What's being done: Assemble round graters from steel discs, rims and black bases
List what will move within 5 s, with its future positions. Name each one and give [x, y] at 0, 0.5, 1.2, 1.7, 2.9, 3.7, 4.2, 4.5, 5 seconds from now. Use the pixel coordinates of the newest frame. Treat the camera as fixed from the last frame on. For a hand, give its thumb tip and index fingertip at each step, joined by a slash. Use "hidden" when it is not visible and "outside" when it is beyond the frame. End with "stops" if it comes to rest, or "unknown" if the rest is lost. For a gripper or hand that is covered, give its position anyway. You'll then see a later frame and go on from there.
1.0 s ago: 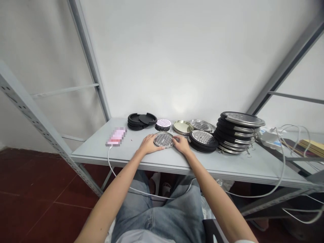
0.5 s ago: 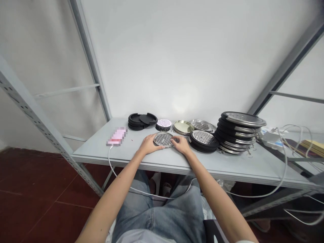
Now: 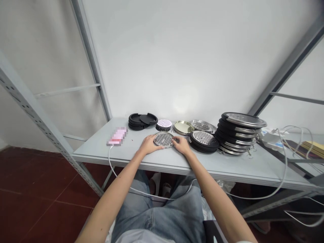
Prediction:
perforated steel grater disc: [201, 126] [201, 126] [201, 126] [200, 124] [174, 121] [166, 135] stops
left hand: [164, 148]/[160, 135] [164, 148]/[159, 137] [155, 136]/[153, 134] [139, 133]/[136, 130] [160, 142]/[155, 130] [163, 147]/[156, 129] stops
right hand: [172, 140]/[171, 139] [173, 139]/[171, 139] [181, 125]/[182, 124] [189, 130]/[192, 133] [183, 122]/[189, 122] [177, 133]/[178, 130] [175, 133]/[176, 131] [173, 135]/[174, 130] [172, 136]/[174, 131]

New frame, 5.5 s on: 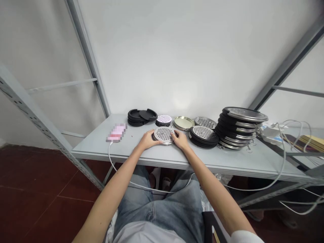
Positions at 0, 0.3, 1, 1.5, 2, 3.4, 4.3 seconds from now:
left hand: [163, 143]/[159, 130] [162, 141]/[159, 131] [162, 143]/[159, 134] [162, 143]/[157, 132] [162, 144]/[157, 132] [157, 133]/[156, 129] [160, 138]/[162, 132]

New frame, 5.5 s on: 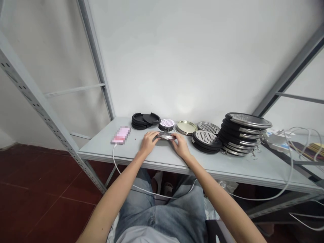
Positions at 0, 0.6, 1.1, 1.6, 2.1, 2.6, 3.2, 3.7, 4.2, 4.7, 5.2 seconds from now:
left hand: [159, 138]/[160, 133] [159, 138]/[159, 133] [161, 140]/[161, 133] [159, 141]/[162, 137] [160, 141]/[162, 136] [159, 141]/[161, 136] [163, 145]/[164, 138] [161, 142]/[163, 135] [163, 143]/[164, 136] stops

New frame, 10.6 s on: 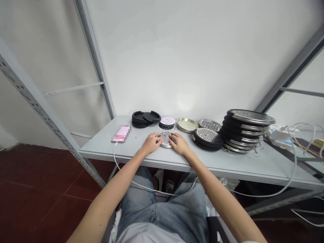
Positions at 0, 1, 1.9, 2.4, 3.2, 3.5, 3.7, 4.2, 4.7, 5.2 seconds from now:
perforated steel grater disc: [166, 139] [170, 138] [175, 137] [177, 136] [181, 136] [181, 136] [181, 136] [179, 136] [178, 134] [174, 134]
round black base: [152, 117] [152, 117] [153, 112] [160, 130] [166, 134] [163, 134] [161, 134] [151, 137] [155, 137] [160, 137]
left hand: [162, 140]/[164, 139] [160, 137]/[160, 131] [152, 118]/[154, 117] [146, 131]/[151, 133] [157, 148]/[160, 141] [164, 149]/[166, 142] [159, 146]/[160, 143] [146, 142]/[146, 140] [149, 137]/[149, 132] [155, 135]/[158, 128]
right hand: [169, 140]/[168, 136] [175, 138]/[174, 136] [179, 137]/[177, 135] [178, 133]/[178, 127] [175, 137]/[174, 134] [169, 142]/[171, 138] [169, 142]/[169, 137] [171, 142]/[172, 137] [170, 140]/[171, 138] [169, 142]/[167, 139]

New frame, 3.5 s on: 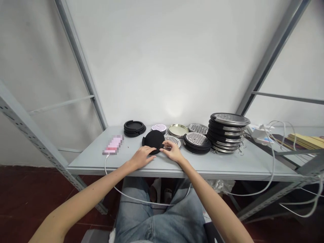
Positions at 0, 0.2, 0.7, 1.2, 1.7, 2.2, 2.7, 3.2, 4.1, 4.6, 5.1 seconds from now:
perforated steel grater disc: [172, 142] [172, 142] [170, 142] [168, 141] [164, 141] [160, 144] [157, 146] [158, 141] [158, 143] [157, 141] [156, 140]
round black base: [153, 142] [152, 142] [143, 146] [147, 145] [152, 145] [151, 147] [153, 150] [155, 145] [156, 147] [154, 145] [154, 144]
left hand: [156, 156]/[158, 150] [151, 154]/[153, 151] [139, 151]/[139, 150] [142, 146]/[142, 140] [147, 143]/[150, 136] [146, 146]/[153, 142] [155, 156]/[152, 138] [153, 149]/[150, 137] [153, 152]/[151, 140] [154, 149]/[151, 140] [151, 145]/[151, 139]
right hand: [160, 149]/[162, 145] [160, 149]/[161, 144] [163, 149]/[164, 144] [162, 147]/[163, 145] [161, 149]/[159, 146] [163, 146]/[160, 143] [168, 142]/[168, 141] [168, 143]/[166, 141] [168, 143]/[168, 141] [167, 143]/[166, 138] [166, 145]/[166, 135]

